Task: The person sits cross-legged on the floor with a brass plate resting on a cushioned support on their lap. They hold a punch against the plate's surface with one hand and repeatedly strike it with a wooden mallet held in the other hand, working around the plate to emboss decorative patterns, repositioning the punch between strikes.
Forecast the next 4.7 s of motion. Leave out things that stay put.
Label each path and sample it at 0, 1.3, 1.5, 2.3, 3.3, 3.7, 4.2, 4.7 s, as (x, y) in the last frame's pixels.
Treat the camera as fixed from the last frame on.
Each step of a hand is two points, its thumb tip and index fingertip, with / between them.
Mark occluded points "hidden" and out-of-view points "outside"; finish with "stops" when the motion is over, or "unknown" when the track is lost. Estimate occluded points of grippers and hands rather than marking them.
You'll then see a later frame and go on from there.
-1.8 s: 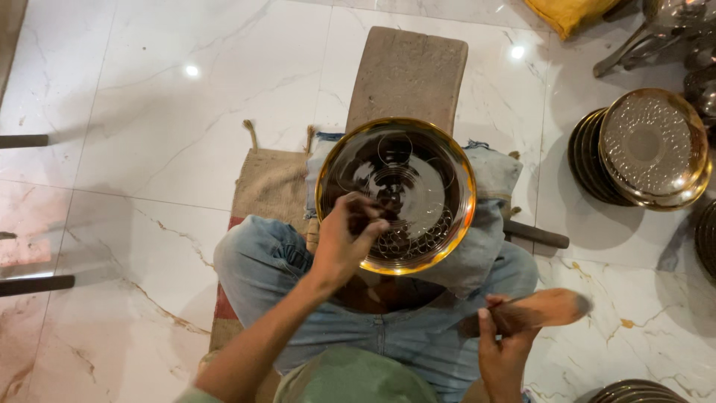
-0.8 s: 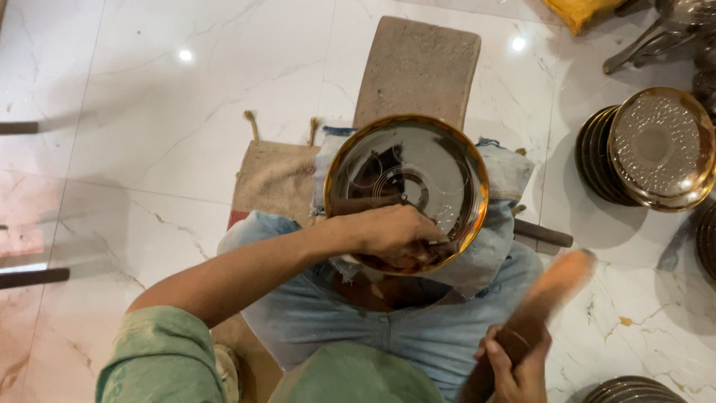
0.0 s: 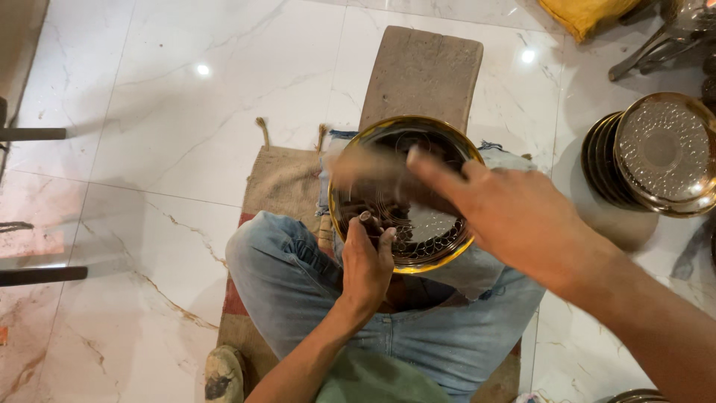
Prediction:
wooden mallet stick: (481, 196) (482, 325) (511, 326) (524, 248) (547, 248) (515, 310) (531, 322) (552, 267)
small metal punch: (369, 224) (435, 271) (450, 245) (410, 213) (416, 225) (437, 254) (451, 248) (444, 233)
left hand: (391, 230)/(373, 225) (424, 271)/(446, 264) (434, 261)/(460, 244) (413, 231)/(421, 205) (419, 238)/(425, 212) (426, 269)/(448, 254) (436, 260)/(465, 244) (432, 249)/(452, 229)
right hand: (461, 212)/(419, 148) (472, 342)/(518, 321) (478, 339)/(533, 315) (515, 279)/(542, 224) (519, 253)/(514, 189) (486, 317)/(530, 294) (499, 326)/(555, 302) (517, 284)/(556, 244)

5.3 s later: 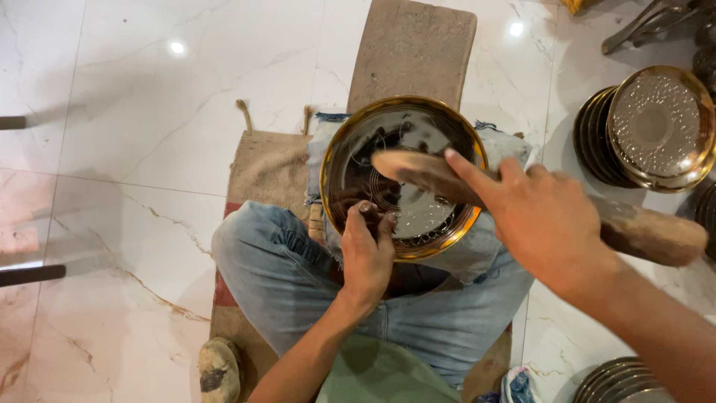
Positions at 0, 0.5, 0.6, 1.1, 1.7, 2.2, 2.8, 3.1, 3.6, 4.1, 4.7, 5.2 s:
wooden mallet stick: (531, 204) (528, 194) (482, 179) (530, 249) (516, 292) (526, 249) (529, 196) (441, 129) (553, 210) (509, 244) (583, 285) (533, 215)
small metal punch: (370, 216) (374, 213) (383, 205) (435, 218) (441, 213) (440, 212) (373, 213) (367, 211) (395, 204) (434, 214) (449, 221) (418, 192)
left hand: (390, 216)/(375, 210) (392, 214)/(379, 209) (395, 217)/(387, 200) (423, 236)/(437, 215) (432, 232)/(457, 210) (426, 228)/(451, 208) (391, 214)/(377, 208) (387, 210)/(372, 205) (403, 209)/(397, 188) (427, 227)/(443, 206) (431, 230)/(461, 218) (417, 208)/(422, 184)
right hand: (502, 206)/(452, 150) (490, 202)/(431, 144) (488, 205)/(452, 134) (502, 270)/(539, 225) (479, 299)/(519, 281) (516, 271)/(538, 232) (513, 202)/(457, 145) (440, 186)/(449, 86) (510, 223)/(478, 153) (503, 274)/(529, 228) (515, 278)/(582, 270) (515, 227)/(527, 166)

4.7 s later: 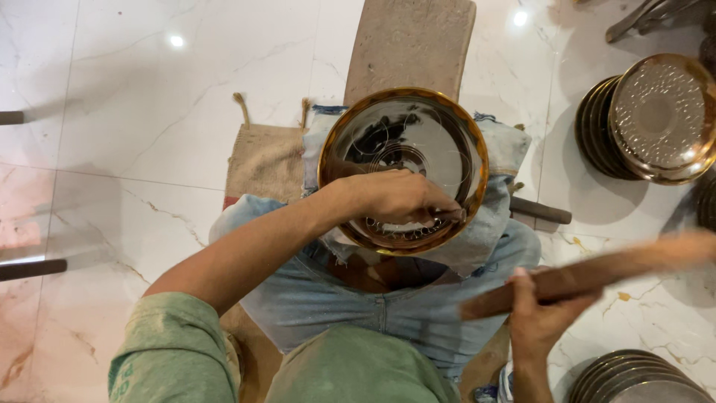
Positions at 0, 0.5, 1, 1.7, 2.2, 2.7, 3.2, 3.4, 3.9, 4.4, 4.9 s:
wooden mallet stick: (582, 278) (531, 207) (544, 202) (548, 189) (513, 201) (543, 262) (522, 211) (528, 197) (473, 197) (517, 207) (502, 205)
small metal punch: (447, 214) (416, 185) (373, 206) (379, 199) (414, 190) (413, 177) (422, 181) (397, 178) (369, 194) (385, 189) (343, 167)
left hand: (429, 224)/(459, 211) (415, 201)/(420, 177) (389, 200)/(377, 199) (392, 196)/(383, 192) (418, 206)/(420, 183) (413, 194)/(420, 167) (412, 197)/(428, 172) (406, 188)/(400, 170) (388, 192)/(374, 184) (397, 191)/(386, 180) (365, 163)/(355, 153)
right hand: (513, 271)/(581, 263) (513, 219)/(525, 157) (484, 200)/(414, 152) (496, 191)/(427, 135) (517, 234)/(505, 168) (487, 265)/(520, 253) (542, 244)/(553, 197) (553, 240)/(522, 174) (538, 224)/(467, 172) (536, 210)/(473, 155) (526, 253)/(545, 204)

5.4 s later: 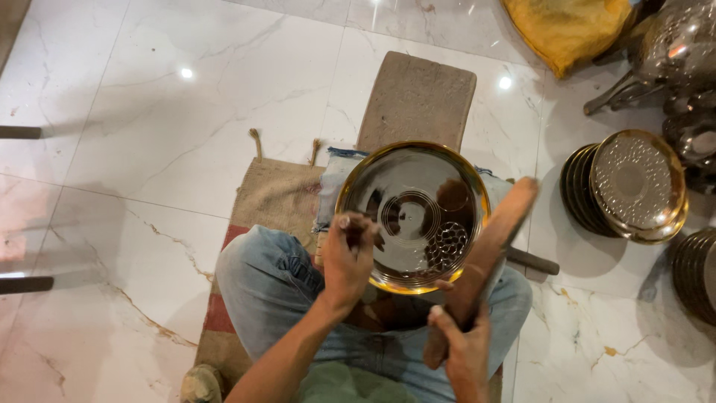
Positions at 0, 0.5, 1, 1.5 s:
wooden mallet stick: (479, 271) (500, 300) (527, 257) (524, 244)
small metal punch: (352, 231) (405, 217) (409, 225) (422, 236)
left hand: (376, 228)/(364, 220) (415, 240)/(411, 207) (418, 243)/(414, 222) (423, 255)/(430, 230)
right hand: (437, 310)/(452, 288) (464, 313)/(483, 299) (511, 268)/(531, 211) (509, 278)/(520, 220)

